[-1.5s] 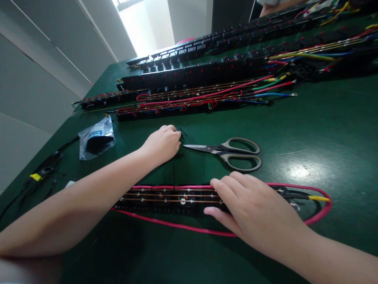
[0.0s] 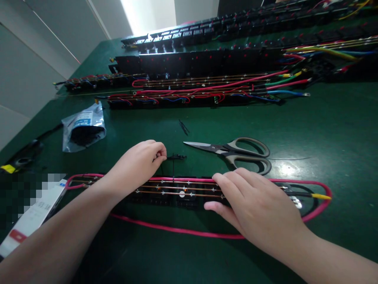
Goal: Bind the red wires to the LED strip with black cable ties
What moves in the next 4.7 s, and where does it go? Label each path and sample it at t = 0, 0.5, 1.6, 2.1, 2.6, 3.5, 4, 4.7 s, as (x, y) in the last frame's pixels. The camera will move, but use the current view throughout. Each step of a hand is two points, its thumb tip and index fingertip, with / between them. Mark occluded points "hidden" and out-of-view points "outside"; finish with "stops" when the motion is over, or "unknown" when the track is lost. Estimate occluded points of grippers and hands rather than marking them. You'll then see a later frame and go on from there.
black LED strip with red wires: (193, 192) (198, 191) (199, 192) (200, 194) (200, 193) (199, 192) (196, 192) (197, 194)
black cable tie: (161, 156) (202, 167) (222, 189) (223, 190) (222, 194) (234, 201) (231, 211) (231, 220)
left hand: (163, 155)/(164, 159) (188, 170)/(191, 172) (208, 190)/(213, 195) (206, 191)/(213, 196) (208, 194)/(214, 197) (206, 197)/(202, 179) (200, 201)/(206, 177) (202, 199)/(210, 180)
right hand: (207, 200)/(214, 180) (207, 201)/(215, 180) (234, 191)/(231, 190) (230, 191)/(231, 192) (231, 196)/(224, 197) (239, 200)/(233, 203) (228, 215)/(227, 224) (229, 225)/(225, 233)

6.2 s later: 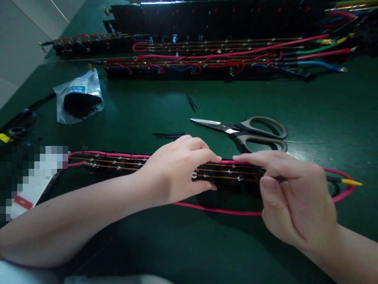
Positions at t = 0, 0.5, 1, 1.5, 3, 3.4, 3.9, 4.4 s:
black cable tie: (281, 179) (284, 180) (257, 190) (235, 184) (224, 157) (226, 162) (228, 168) (230, 167)
left hand: (211, 180)/(219, 160) (212, 180)/(219, 160) (211, 181)/(221, 161) (211, 181)/(221, 161) (212, 180)/(220, 163) (213, 180)/(226, 157) (213, 180)/(225, 161) (215, 176)/(228, 158)
right hand: (255, 174)/(248, 182) (258, 174)/(255, 186) (252, 189)/(255, 205) (237, 184)/(236, 194) (232, 180)/(223, 178) (232, 179)/(227, 177) (232, 177)/(229, 174) (235, 174)/(232, 171)

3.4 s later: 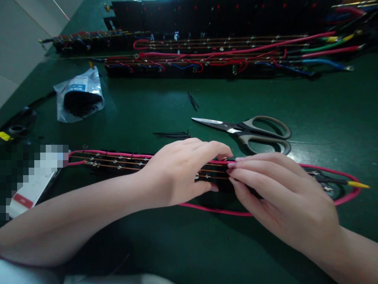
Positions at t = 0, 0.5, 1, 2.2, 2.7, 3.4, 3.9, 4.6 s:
black cable tie: (228, 163) (230, 168) (233, 168) (236, 170) (237, 171) hidden hidden (234, 170)
left hand: (214, 181)/(228, 157) (214, 181)/(227, 161) (217, 177)/(230, 158) (218, 182)/(239, 167) (217, 182)/(238, 168) (216, 183)/(239, 179) (217, 182)/(240, 177) (218, 178)/(232, 169)
right hand: (234, 180)/(229, 178) (234, 178)/(231, 175) (237, 175)/(235, 171) (240, 175)/(237, 173) (239, 173)/(235, 173) stops

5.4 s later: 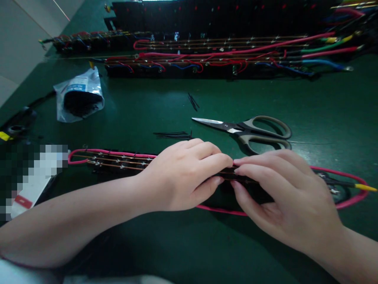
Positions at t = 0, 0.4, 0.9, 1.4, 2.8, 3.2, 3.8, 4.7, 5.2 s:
black cable tie: (233, 170) (233, 171) (232, 171) (229, 171) (225, 168) hidden hidden (230, 175) (228, 177)
right hand: (234, 179)/(234, 172) (235, 178)/(234, 171) (237, 178)/(233, 176) (238, 178)/(230, 174) (238, 178)/(229, 173) (236, 178)/(229, 173) (238, 177)/(231, 174) (242, 183)/(230, 187) (237, 179)/(232, 175)

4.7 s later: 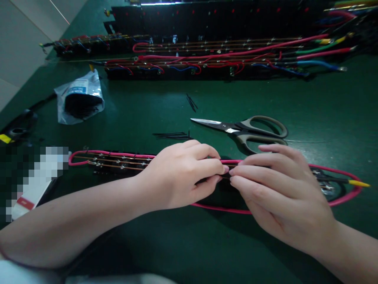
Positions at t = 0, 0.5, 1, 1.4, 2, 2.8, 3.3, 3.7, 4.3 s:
black cable tie: (228, 174) (226, 176) (221, 184) (224, 182) (224, 164) (220, 157) (222, 156) (219, 153) (225, 151)
left hand: (218, 173)/(224, 172) (215, 172)/(220, 169) (214, 173)/(220, 160) (216, 175)/(219, 162) (224, 161)/(216, 164) (221, 158)/(216, 160) (223, 150)/(219, 154) (221, 146)/(220, 153) (222, 156)/(223, 154)
right hand: (239, 181)/(228, 185) (235, 178)/(229, 173) (228, 178)/(226, 160) (228, 177)/(224, 162) (223, 180)/(224, 164) stops

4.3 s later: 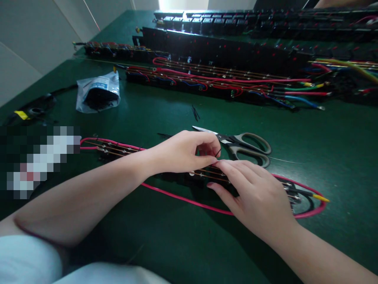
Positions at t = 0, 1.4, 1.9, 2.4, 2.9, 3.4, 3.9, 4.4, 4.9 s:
left hand: (215, 159)/(216, 157) (212, 150)/(210, 154) (213, 158)/(211, 157) (213, 156)/(214, 160) (215, 157)/(214, 159) (213, 158)/(213, 158) (212, 155)/(211, 157) (212, 156)/(212, 159) (210, 152)/(212, 157)
right hand: (214, 180)/(216, 165) (213, 179)/(218, 155) (213, 180)/(214, 163) (213, 180)/(215, 165) (215, 179)/(215, 166) (215, 179)/(213, 165) (213, 180)/(216, 164) (214, 179)/(215, 165) (213, 180)/(213, 165)

